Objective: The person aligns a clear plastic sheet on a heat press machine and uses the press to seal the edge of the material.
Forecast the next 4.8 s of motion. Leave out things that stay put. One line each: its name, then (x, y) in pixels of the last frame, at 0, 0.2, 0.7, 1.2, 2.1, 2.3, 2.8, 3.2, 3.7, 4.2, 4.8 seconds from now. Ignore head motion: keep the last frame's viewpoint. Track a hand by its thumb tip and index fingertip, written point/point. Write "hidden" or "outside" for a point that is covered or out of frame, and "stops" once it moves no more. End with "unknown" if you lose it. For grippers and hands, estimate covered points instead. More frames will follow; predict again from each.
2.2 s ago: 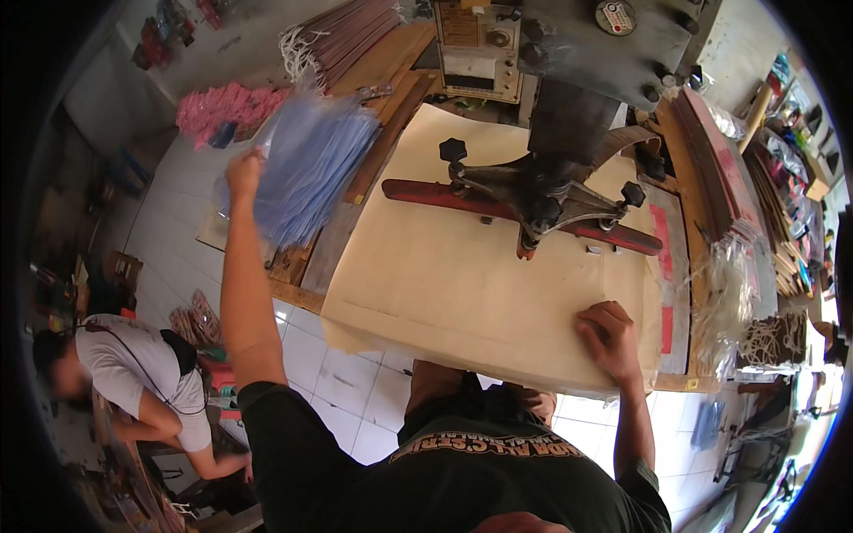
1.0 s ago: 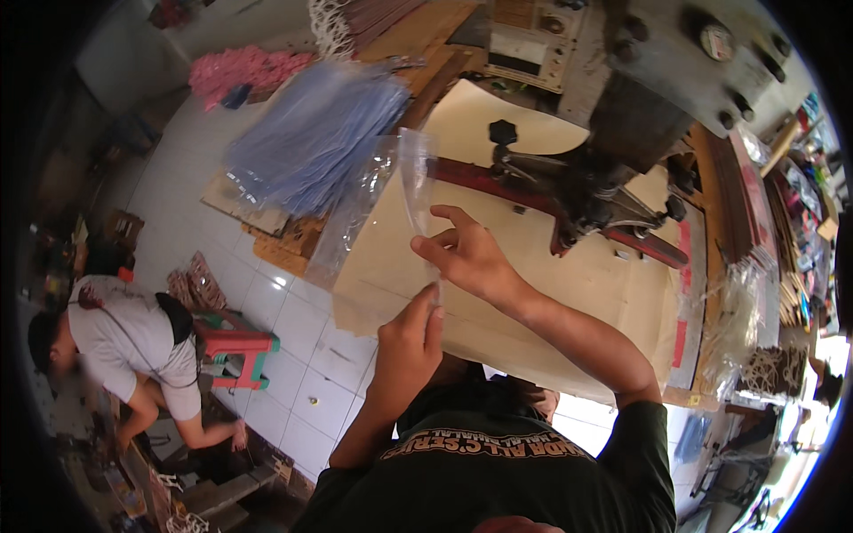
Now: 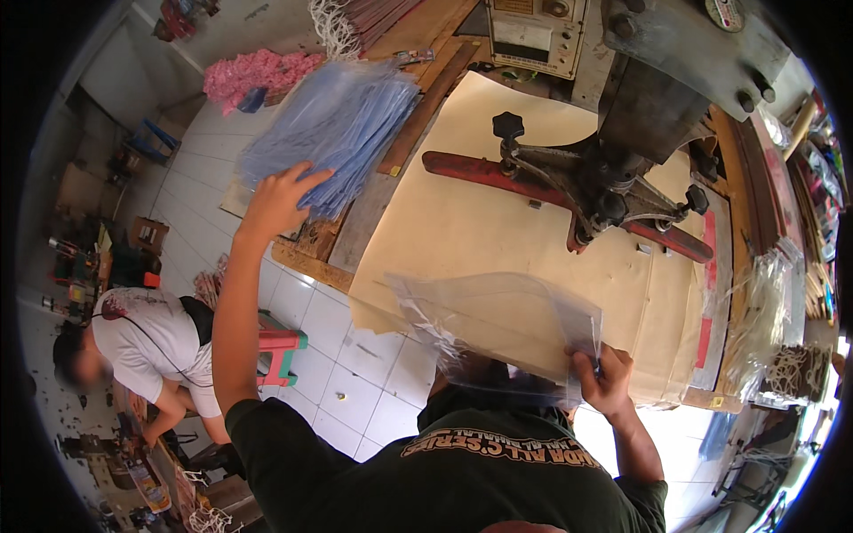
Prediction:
clear plastic sheet: (496, 333) (499, 335) (524, 322) (555, 311) (567, 323) (568, 325) (562, 337) stops
left hand: (303, 212)/(326, 171) (288, 189)/(310, 149) (314, 209)/(313, 158) (466, 267)/(451, 232) (505, 242)/(498, 197) (504, 245)/(504, 208) (503, 255)/(497, 254) (496, 268)/(500, 268) stops
right hand: (580, 353)/(576, 350) (582, 355)/(576, 349) (599, 349)/(595, 342) (631, 347)/(634, 331) (670, 296)/(690, 264) (666, 293)/(680, 263) (657, 298)/(665, 297) (655, 310)/(651, 289) (622, 284)/(630, 280) (689, 454)/(688, 455) (656, 301)/(651, 275)

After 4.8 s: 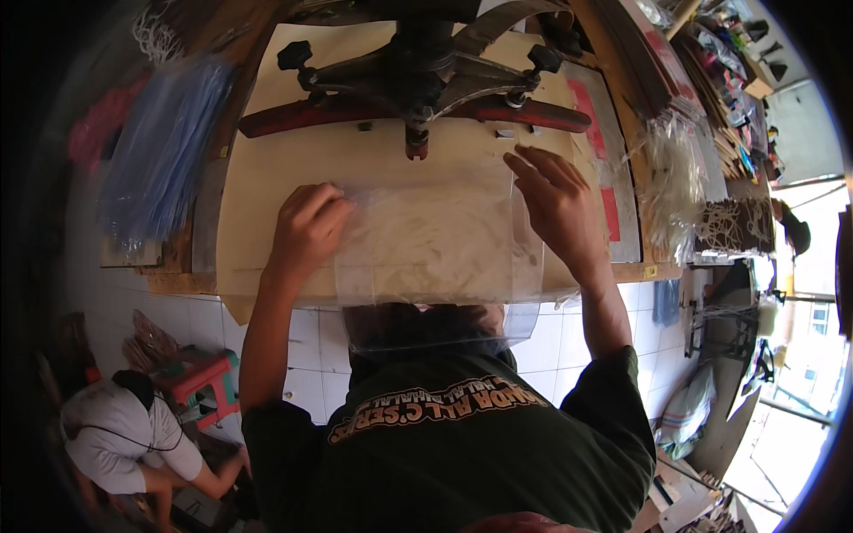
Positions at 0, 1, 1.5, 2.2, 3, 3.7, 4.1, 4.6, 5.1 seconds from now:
left hand: (345, 210)/(344, 207) (369, 215)/(366, 183) (362, 185)/(354, 185) (353, 185)/(347, 177) (356, 188)/(343, 185) (352, 196)/(347, 187) (351, 220)/(359, 189) (363, 251)/(361, 194) (360, 247)/(360, 197)
right hand: (532, 185)/(515, 157) (531, 202)/(524, 186) (515, 205)/(530, 192) (517, 217)/(530, 196) (521, 211)/(529, 197) (522, 217)/(531, 200) (524, 214)/(523, 188) (518, 236)/(519, 193) (518, 231)/(519, 192)

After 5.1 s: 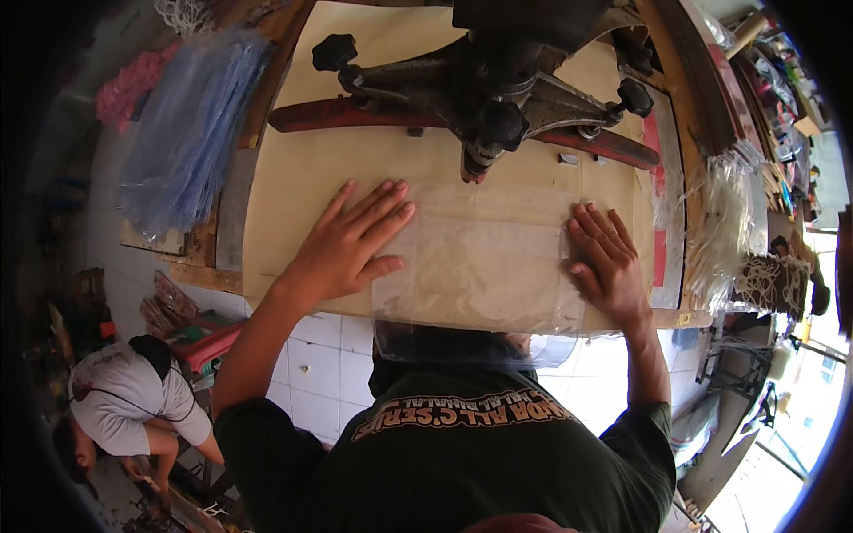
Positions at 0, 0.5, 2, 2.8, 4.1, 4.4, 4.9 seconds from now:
clear plastic sheet: (477, 277) (480, 277) (484, 267) (489, 287) (489, 309) (492, 329) (488, 348)
left hand: (400, 262)/(406, 207) (398, 242)/(403, 210) (392, 216)/(385, 168) (421, 227)/(424, 190) (376, 272)/(399, 234) (353, 258)/(374, 207) (349, 293)/(360, 235)
right hand: (567, 267)/(575, 223) (578, 248)/(576, 225) (603, 220)/(602, 207) (452, 268)/(413, 249) (630, 317)/(622, 255) (655, 303)/(652, 249) (647, 337)/(649, 291)

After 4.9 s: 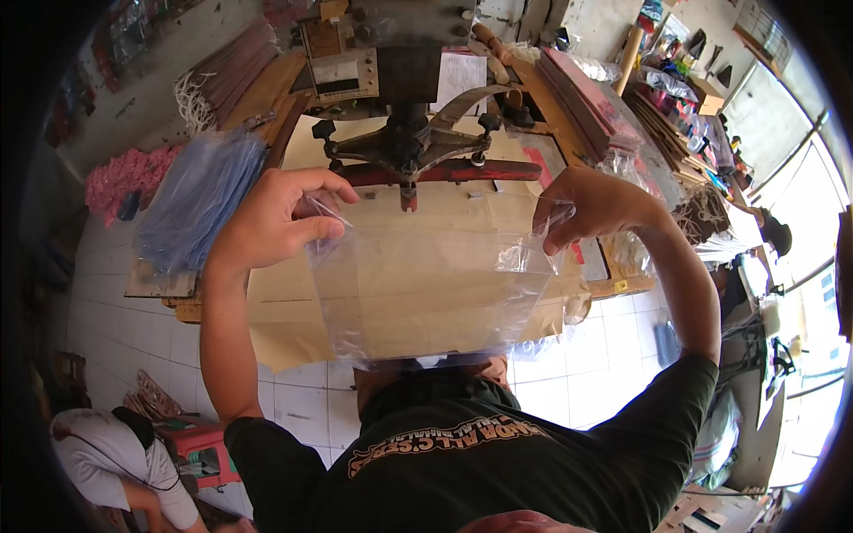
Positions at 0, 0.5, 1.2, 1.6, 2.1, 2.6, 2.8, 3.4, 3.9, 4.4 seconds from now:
clear plastic sheet: (429, 277) (405, 223) (427, 291) (428, 297) (424, 298) (426, 303) (430, 309) (430, 300) (428, 284) (428, 281)
left hand: (339, 233)/(345, 203) (246, 183)/(249, 130) (382, 392)/(373, 371) (377, 383)/(369, 377) (383, 386)/(383, 376) (378, 385)/(378, 385) (375, 383)/(375, 382) (363, 362)/(366, 352) (360, 340)/(353, 320) (360, 336)/(349, 308)
right hand: (550, 254)/(539, 230) (623, 170)/(609, 146) (540, 355)/(533, 334) (525, 348)/(523, 350) (530, 335)/(517, 343) (523, 352)/(520, 347) (530, 348)/(525, 344) (531, 330)/(524, 329) (529, 308)/(522, 308) (533, 308)/(525, 306)

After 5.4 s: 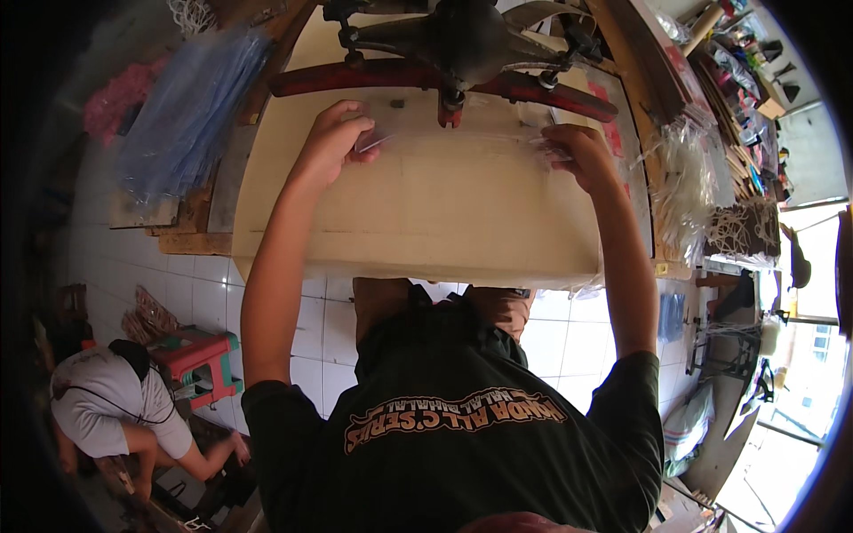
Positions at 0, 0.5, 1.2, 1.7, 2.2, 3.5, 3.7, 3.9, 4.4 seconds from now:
clear plastic sheet: (456, 117) (463, 94) (470, 91) (471, 82) (466, 68) (465, 84) (468, 76) stops
left hand: (370, 121)/(369, 111) (382, 93)/(372, 96) (315, 23)/(321, 29) (405, 33)/(401, 33) (414, 8)/(416, 1) (343, 91)/(349, 104) (381, 106)/(383, 114) (384, 114)/(380, 107) (388, 112)/(383, 104)
right hand: (552, 130)/(545, 132) (550, 115)/(547, 111) (556, 127)/(552, 126) (559, 129)/(557, 131) (562, 129)/(560, 131) (558, 128)/(557, 127) stops

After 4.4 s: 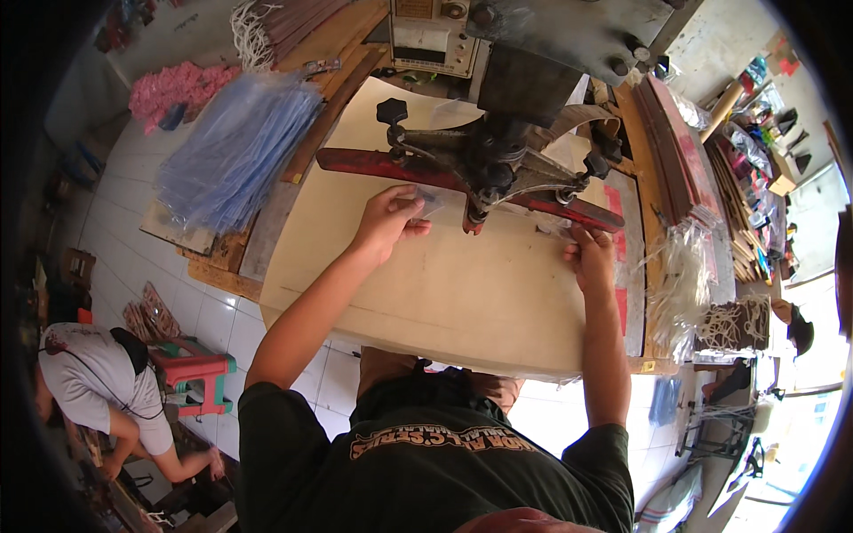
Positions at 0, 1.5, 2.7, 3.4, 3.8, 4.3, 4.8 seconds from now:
clear plastic sheet: (496, 173) (500, 161) (507, 150) (504, 133) (500, 132) (496, 141) (501, 144)
left hand: (421, 200)/(416, 190) (461, 95)/(467, 81) (470, 84)/(469, 68) (458, 62)/(455, 57) (405, 36)/(401, 26) (429, 244)/(436, 209) (428, 220)/(429, 187)

